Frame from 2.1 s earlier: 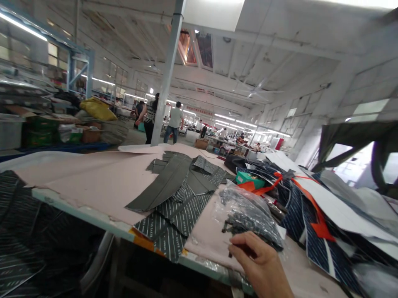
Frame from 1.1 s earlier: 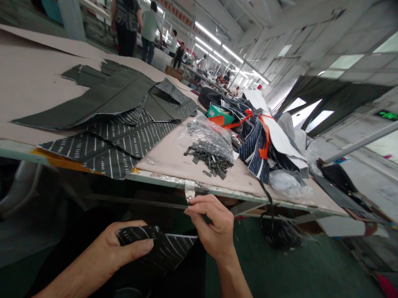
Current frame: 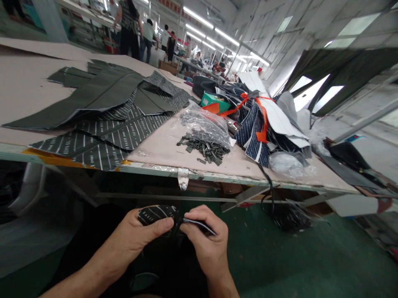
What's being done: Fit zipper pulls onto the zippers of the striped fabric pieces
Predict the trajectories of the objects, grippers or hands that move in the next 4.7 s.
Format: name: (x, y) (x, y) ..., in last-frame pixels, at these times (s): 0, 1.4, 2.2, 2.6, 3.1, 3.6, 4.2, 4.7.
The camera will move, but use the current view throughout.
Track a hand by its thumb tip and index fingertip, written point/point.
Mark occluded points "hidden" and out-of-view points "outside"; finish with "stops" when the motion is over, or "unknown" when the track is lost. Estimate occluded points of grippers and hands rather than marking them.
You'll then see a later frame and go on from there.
dark striped fabric piece with zipper: (171, 225) (172, 208) (173, 204) (174, 204) (174, 203) (174, 204) (179, 202) (179, 206)
left hand: (175, 218)/(174, 223) (180, 192)/(173, 203) (182, 189)/(170, 203) (181, 190)/(171, 205) (182, 190)/(171, 205) (182, 190)/(172, 205) (169, 216)/(169, 218) (176, 180)/(178, 180)
right hand: (180, 224)/(183, 218) (188, 194)/(193, 201) (187, 191)/(191, 199) (187, 192)/(192, 200) (187, 191)/(194, 200) (187, 192)/(193, 201) (187, 216)/(187, 220) (192, 183)/(191, 185)

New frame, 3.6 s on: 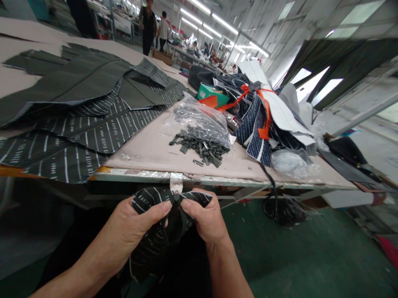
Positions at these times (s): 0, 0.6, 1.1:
dark striped fabric piece with zipper: (165, 219) (172, 213) (171, 221)
left hand: (174, 202)/(163, 219) (160, 233)/(160, 233) (167, 190)/(170, 187)
right hand: (180, 203)/(189, 211) (181, 230)/(181, 233) (187, 191)/(186, 193)

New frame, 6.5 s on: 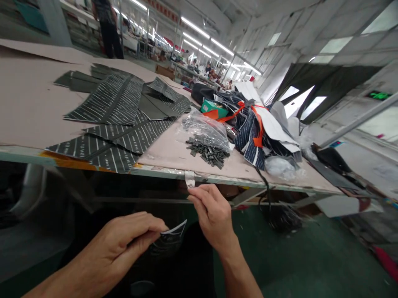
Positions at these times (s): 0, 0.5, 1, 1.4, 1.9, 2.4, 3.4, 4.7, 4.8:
dark striped fabric piece with zipper: (167, 238) (168, 237) (183, 233) (184, 241) (183, 243) (185, 220) (186, 204) (187, 200) (188, 200)
left hand: (157, 235)/(167, 241) (158, 229)/(168, 231) (180, 224)/(184, 212) (189, 227)/(192, 212) (192, 218)/(187, 201) (191, 213)/(187, 215) (192, 195)/(181, 210) (195, 192)/(187, 204) (195, 192)/(187, 203)
right hand: (193, 196)/(187, 190) (190, 191)/(185, 186) (184, 235)/(186, 211) (189, 236)/(189, 224) (197, 231)/(196, 228) (188, 226)/(192, 221) (197, 199)/(199, 216) (197, 196)/(197, 212) (197, 195)/(197, 211)

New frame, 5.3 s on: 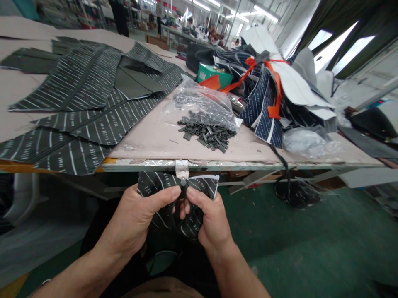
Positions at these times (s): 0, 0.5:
left hand: (186, 188)/(178, 200) (179, 191)/(176, 190)
right hand: (187, 188)/(188, 211) (189, 199)/(185, 194)

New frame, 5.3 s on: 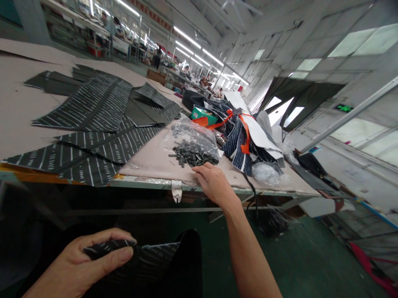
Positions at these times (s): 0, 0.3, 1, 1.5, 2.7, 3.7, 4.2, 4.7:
dark striped fabric piece with zipper: hidden (140, 261) (151, 252) (161, 248) (167, 232) (167, 228) (168, 224) (168, 224)
small dark zipper pull: hidden (188, 193) (178, 199) stops
right hand: (196, 174)/(191, 171) (188, 196)/(189, 195) (177, 203)/(181, 188) (172, 245)/(168, 244) (184, 211)/(186, 227) (184, 207)/(185, 225) (183, 206)/(183, 223) (183, 206)/(183, 221)

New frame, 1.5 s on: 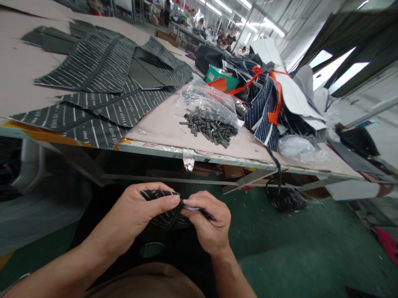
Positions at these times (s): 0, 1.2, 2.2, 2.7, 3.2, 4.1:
dark striped fabric piece with zipper: (171, 212) (176, 198) (177, 195) (178, 191) (178, 191) (182, 184)
left hand: (181, 196)/(174, 198) (190, 176)/(180, 187) (192, 173)/(182, 186) (193, 173)/(187, 185) (193, 174)/(189, 183) (177, 188)/(175, 193)
right hand: (183, 211)/(178, 209) (196, 180)/(197, 195) (195, 176)/(196, 193) (194, 175)/(194, 191) (194, 174)/(194, 190) (193, 183)/(190, 180)

